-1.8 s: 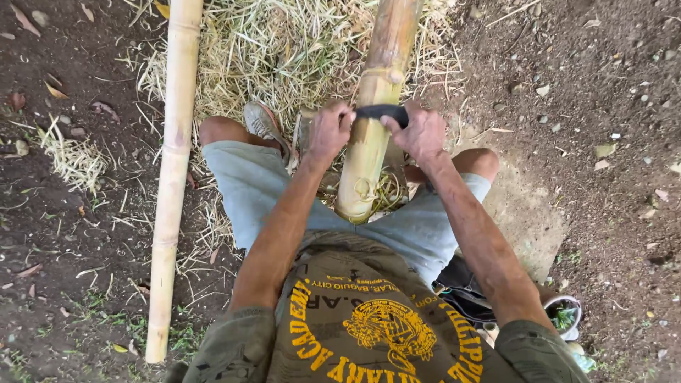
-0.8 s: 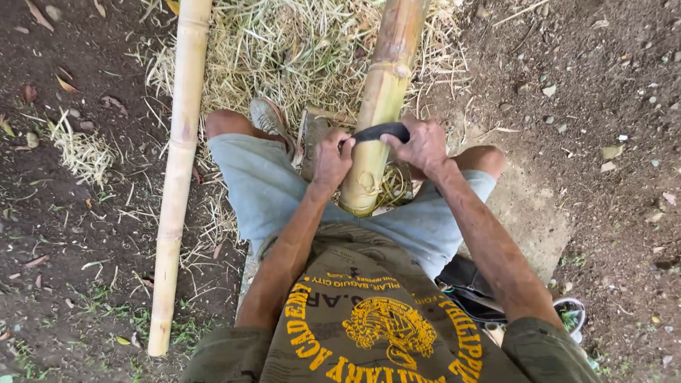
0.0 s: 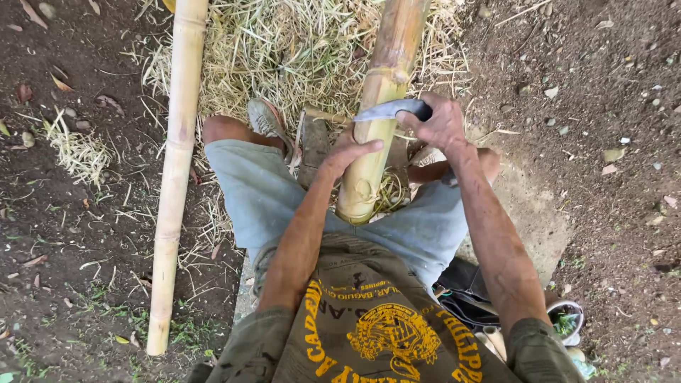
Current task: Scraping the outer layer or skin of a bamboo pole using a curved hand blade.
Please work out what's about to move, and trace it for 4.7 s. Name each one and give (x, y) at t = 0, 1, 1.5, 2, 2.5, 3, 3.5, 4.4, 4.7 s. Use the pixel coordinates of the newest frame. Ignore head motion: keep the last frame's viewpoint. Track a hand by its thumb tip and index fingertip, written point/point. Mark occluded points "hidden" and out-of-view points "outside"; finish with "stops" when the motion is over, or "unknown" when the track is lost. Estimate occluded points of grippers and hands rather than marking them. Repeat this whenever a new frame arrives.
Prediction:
curved dark hand blade: (394, 107) (409, 85) (407, 82) (402, 111) (397, 136) (404, 65) (402, 66) (399, 104) (407, 64)
left hand: (382, 144)/(376, 122) (382, 81)/(380, 68) (381, 80)/(383, 80) (373, 111)/(373, 108) (368, 139)/(366, 137) (375, 66)/(374, 57) (375, 66)/(374, 59) (368, 100)/(371, 95) (376, 57)/(381, 51)
right hand: (399, 116)/(418, 114) (404, 96)/(419, 101) (403, 89)/(422, 93) (398, 119)/(411, 115) (397, 145)/(406, 138) (408, 77)/(422, 71) (405, 78)/(421, 85) (399, 115)/(418, 121) (409, 74)/(423, 81)

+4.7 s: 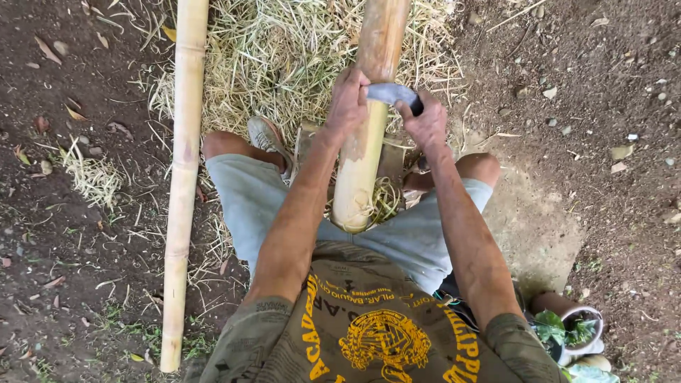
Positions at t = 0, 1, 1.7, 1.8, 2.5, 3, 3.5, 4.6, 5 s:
curved dark hand blade: (394, 93) (377, 150) (393, 101) (393, 90) (384, 127) (386, 142) (386, 81) (372, 176) (381, 125)
left hand: (361, 89)/(365, 82) (345, 152)/(344, 148) (366, 105)/(366, 100) (367, 96)/(368, 88) (359, 132)/(353, 126) (360, 148)/(354, 143) (362, 89)/(360, 76) (351, 187)/(344, 182) (356, 133)/(352, 123)
right hand: (397, 103)/(412, 109) (375, 158)/(393, 151) (391, 112)/(416, 114) (391, 101)/(418, 105) (382, 136)/(408, 135) (382, 152)/(407, 148) (386, 92)/(411, 90) (373, 184)/(391, 171) (385, 132)/(411, 132)

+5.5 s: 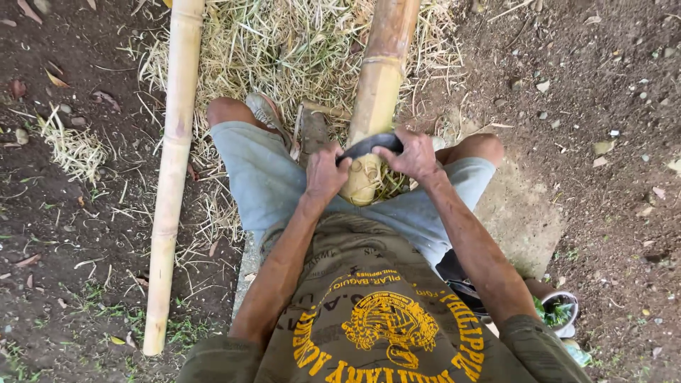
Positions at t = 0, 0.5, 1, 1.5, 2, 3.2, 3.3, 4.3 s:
curved dark hand blade: (373, 143) (390, 78) (389, 53) (381, 99) (380, 122) (380, 120) (376, 142) (395, 64)
left hand: (348, 155)/(340, 151) (365, 82)/(365, 70) (365, 55)/(361, 48) (358, 103)/(352, 95) (347, 134)/(345, 129) (352, 126)/(350, 121) (348, 150)/(345, 151) (367, 70)/(363, 65)
right hand: (373, 150)/(389, 135) (390, 89)/(413, 89) (389, 63)/(411, 64) (381, 108)/(403, 106) (384, 130)/(406, 124) (385, 127)/(404, 122) (380, 149)/(398, 143) (399, 74)/(422, 75)

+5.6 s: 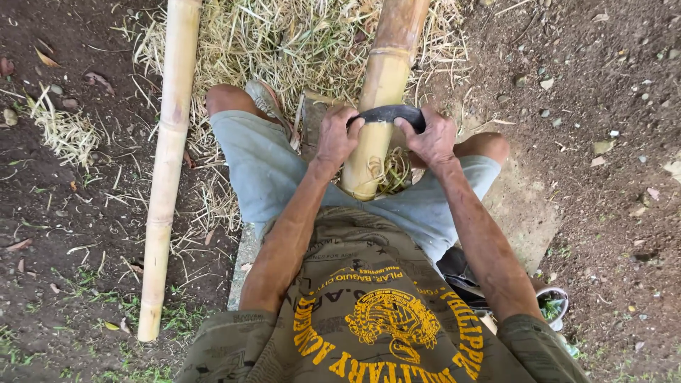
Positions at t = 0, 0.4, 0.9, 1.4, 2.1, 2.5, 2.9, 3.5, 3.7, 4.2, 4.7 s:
curved dark hand blade: (392, 113) (392, 111) (411, 50) (403, 81) (406, 76) (409, 51) (406, 65) (401, 88) (395, 94) (393, 95) (398, 47)
left hand: (361, 120)/(357, 116) (358, 121)/(354, 118) (380, 52)/(380, 51) (370, 77)/(370, 77) (372, 81)/(374, 78) (374, 53)/(377, 52) (368, 65)/(372, 66) (366, 92)/(366, 96) (358, 99)/(359, 104) (367, 100)/(364, 100) (373, 57)/(374, 54)
right hand: (396, 121)/(418, 119) (395, 119)/(419, 118) (418, 62)/(435, 63) (404, 91)/(429, 87) (410, 86)/(435, 84) (414, 61)/(437, 59) (411, 76)/(438, 70) (406, 99)/(429, 94) (400, 103)/(425, 97) (395, 104)/(418, 97) (404, 64)/(429, 57)

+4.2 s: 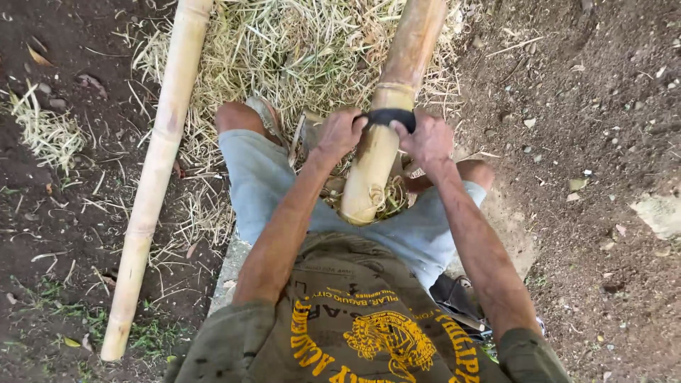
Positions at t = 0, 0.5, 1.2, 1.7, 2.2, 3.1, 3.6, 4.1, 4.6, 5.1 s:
curved dark hand blade: (389, 116) (397, 72) (375, 155) (398, 77) (378, 137) (393, 99) (411, 111) (411, 109) (391, 131) (410, 131)
short thick bamboo pole: (390, 103) (390, 103) (390, 103) (390, 103) (390, 103) (379, 109) (377, 110) (386, 109) (397, 117) (397, 115)
left hand: (364, 118)/(360, 118) (373, 79)/(374, 76) (350, 166)/(345, 165) (370, 80)/(366, 77) (352, 142)/(350, 141) (381, 170)/(346, 145) (377, 173)/(345, 151) (380, 174)/(346, 150) (378, 179)/(375, 167) (388, 182)/(354, 160)
right hand: (392, 125)/(413, 121) (402, 88)/(426, 84) (376, 168)/(397, 157) (403, 89)/(426, 85) (383, 146)/(405, 139) (400, 116)/(424, 119) (419, 125)/(437, 126) (416, 127)/(429, 139) (397, 143)/(410, 141) (414, 147)/(424, 161)

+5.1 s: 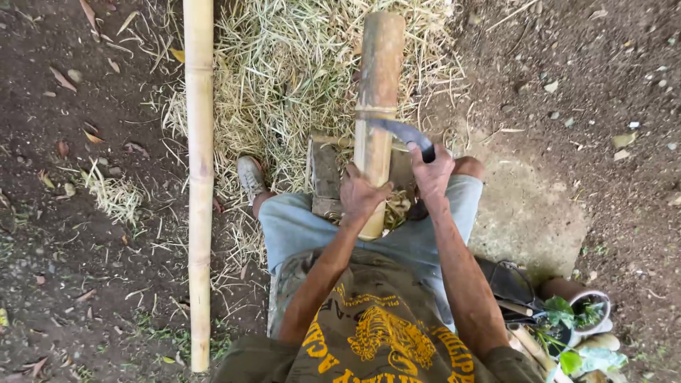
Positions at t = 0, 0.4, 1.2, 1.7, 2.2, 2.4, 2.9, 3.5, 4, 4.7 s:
curved dark hand blade: (404, 131) (403, 122) (399, 120) (389, 109) (381, 156) (372, 141) (371, 176) (377, 113) (383, 90) (382, 104)
short thick bamboo pole: (376, 127) (382, 128) (378, 134) (365, 99) stops
left hand: (392, 185)/(356, 171) (399, 183)/(364, 161) (382, 186)/(369, 162) (362, 113)/(359, 106) (353, 169)/(351, 167) (343, 152)/(343, 148) (344, 194)/(340, 193) (345, 120)/(343, 119) (352, 91)/(353, 86) (350, 103)/(350, 105)
right hand: (410, 147)/(426, 157) (414, 136)/(429, 138) (413, 133)/(426, 139) (392, 120)/(412, 121) (384, 161)/(400, 152) (373, 149)/(395, 146) (372, 183)/(388, 172) (382, 122)/(394, 116) (384, 101)/(408, 104) (384, 112)/(405, 113)

